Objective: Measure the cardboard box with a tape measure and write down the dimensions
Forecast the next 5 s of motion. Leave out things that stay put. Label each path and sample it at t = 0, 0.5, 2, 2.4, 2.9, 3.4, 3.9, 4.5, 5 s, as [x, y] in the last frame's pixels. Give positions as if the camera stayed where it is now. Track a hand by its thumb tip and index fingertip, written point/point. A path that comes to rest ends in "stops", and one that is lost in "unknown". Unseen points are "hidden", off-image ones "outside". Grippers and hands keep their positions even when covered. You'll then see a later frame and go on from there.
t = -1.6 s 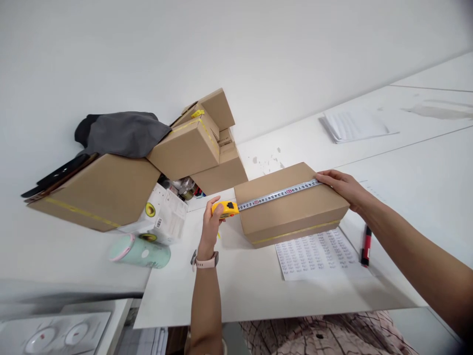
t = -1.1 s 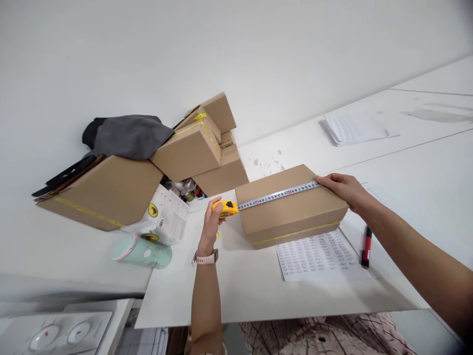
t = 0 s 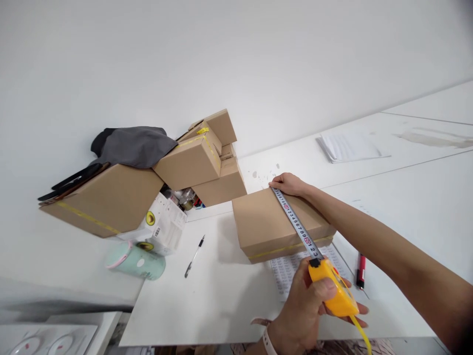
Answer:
brown cardboard box with yellow tape stripe: [281, 223] [286, 221] [286, 211] [284, 211] [284, 214] [284, 223] [281, 210] stops
yellow tape measure: [332, 287] [288, 300] hidden [321, 275] [318, 277] [331, 315] outside [270, 236] [258, 215]
red and black pen: [361, 270] [361, 270] [361, 270] [361, 270] [361, 270] [361, 270] [361, 270] [364, 261] [434, 290]
left hand: [334, 286]/[328, 269] [300, 320]/[282, 267] unknown
right hand: [268, 184]/[279, 190] [307, 160]/[297, 168] [305, 179]/[282, 179] [304, 179]/[283, 179] [293, 183]/[290, 177] [308, 231]/[309, 212] [418, 286]/[388, 289] [351, 253]/[359, 245] [412, 280]/[417, 274]

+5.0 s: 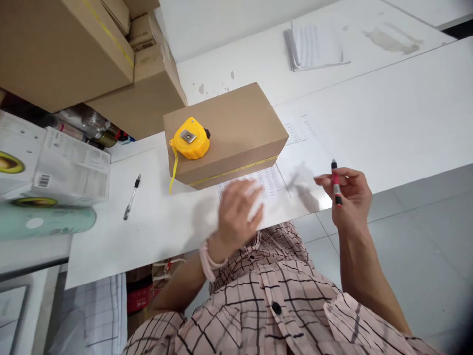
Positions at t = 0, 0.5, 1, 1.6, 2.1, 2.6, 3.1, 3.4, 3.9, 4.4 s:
red and black pen: [336, 183] [320, 196] [313, 193] [311, 192] [311, 191] [309, 190] [308, 188] [309, 187] [309, 185] [308, 183]
left hand: [259, 203]/[260, 182] [283, 221]/[292, 207] stops
right hand: [324, 179]/[328, 174] [288, 185]/[288, 190] [285, 188]/[295, 197] stops

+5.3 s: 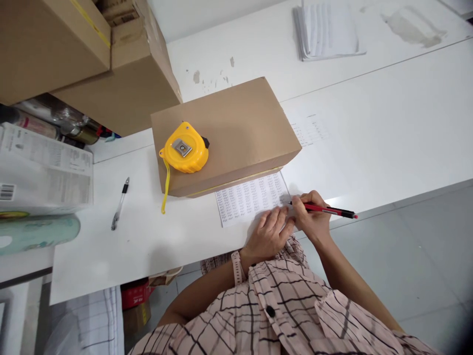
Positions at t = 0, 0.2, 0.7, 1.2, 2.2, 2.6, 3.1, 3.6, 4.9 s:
yellow tape measure: [185, 149] [185, 149] [185, 149] [185, 149] [181, 142] [234, 188] [158, 168] [130, 168] [267, 218]
red and black pen: [325, 209] [323, 209] [324, 209] [322, 206] [297, 182] stops
left hand: [287, 232]/[291, 217] [287, 232]/[291, 217] [287, 231]/[291, 217] [286, 231]/[291, 217] [203, 159]/[173, 127] [236, 219]/[238, 174] [122, 189]/[146, 159] [96, 169]/[123, 168] [277, 257]/[273, 215]
right hand: [293, 196]/[302, 207] [292, 196]/[301, 206] [293, 197]/[302, 207] [300, 192]/[304, 194] [316, 168]/[304, 159] [330, 187]/[303, 173] [311, 99]/[304, 108] [263, 101]/[267, 100] [204, 89]/[227, 100]

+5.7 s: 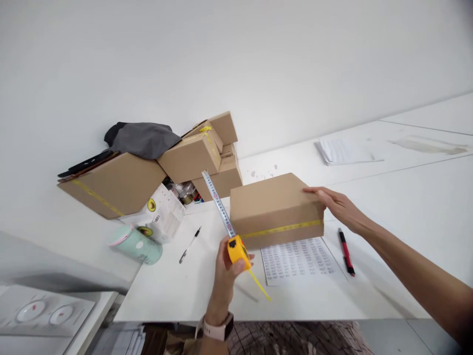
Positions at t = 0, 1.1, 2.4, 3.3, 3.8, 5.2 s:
brown cardboard box with yellow tape stripe: [277, 210] [270, 190] [266, 190] [267, 195] [269, 202] [293, 189]
yellow tape measure: [238, 252] [307, 250] [304, 244] [298, 224] [299, 278] [285, 271]
red and black pen: [346, 251] [346, 251] [346, 251] [346, 251] [346, 251] [341, 239]
left hand: [244, 255]/[234, 236] [324, 264]/[302, 237] [317, 255]/[298, 231] [310, 226]/[292, 212] [312, 304]/[288, 257] [293, 291]/[271, 249]
right hand: [314, 190]/[304, 191] [269, 151]/[277, 169] [266, 157]/[278, 167] [269, 158]/[280, 170] [271, 166]/[282, 175] [332, 243]/[339, 238]

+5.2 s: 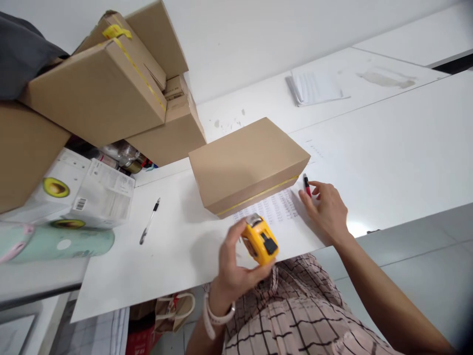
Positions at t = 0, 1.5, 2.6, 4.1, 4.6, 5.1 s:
yellow tape measure: [259, 240] [236, 141] stops
red and black pen: [307, 186] [315, 181] [274, 253] [280, 256] stops
left hand: [268, 254]/[243, 220] [264, 243]/[262, 227] [257, 267]/[258, 252] [260, 268]/[261, 258] [259, 266]/[260, 256] [260, 266]/[259, 254]
right hand: [302, 193]/[306, 185] [299, 203]/[306, 186] [256, 248]/[256, 244] [257, 247]/[262, 254] stops

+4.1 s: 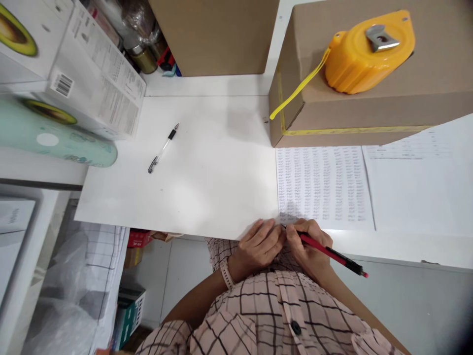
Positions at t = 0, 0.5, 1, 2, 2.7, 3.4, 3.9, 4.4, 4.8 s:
red and black pen: [329, 252] [329, 252] [328, 252] [330, 251] [330, 252] [337, 250] [334, 250] [346, 247] [343, 247]
right hand: [288, 226]/[293, 235] [288, 227]/[295, 237] [289, 226]/[295, 234] [290, 226]/[297, 235] [291, 227]/[299, 237] [294, 226]/[301, 235] [292, 226]/[301, 237] [300, 223]/[306, 228] [301, 224]/[310, 236]

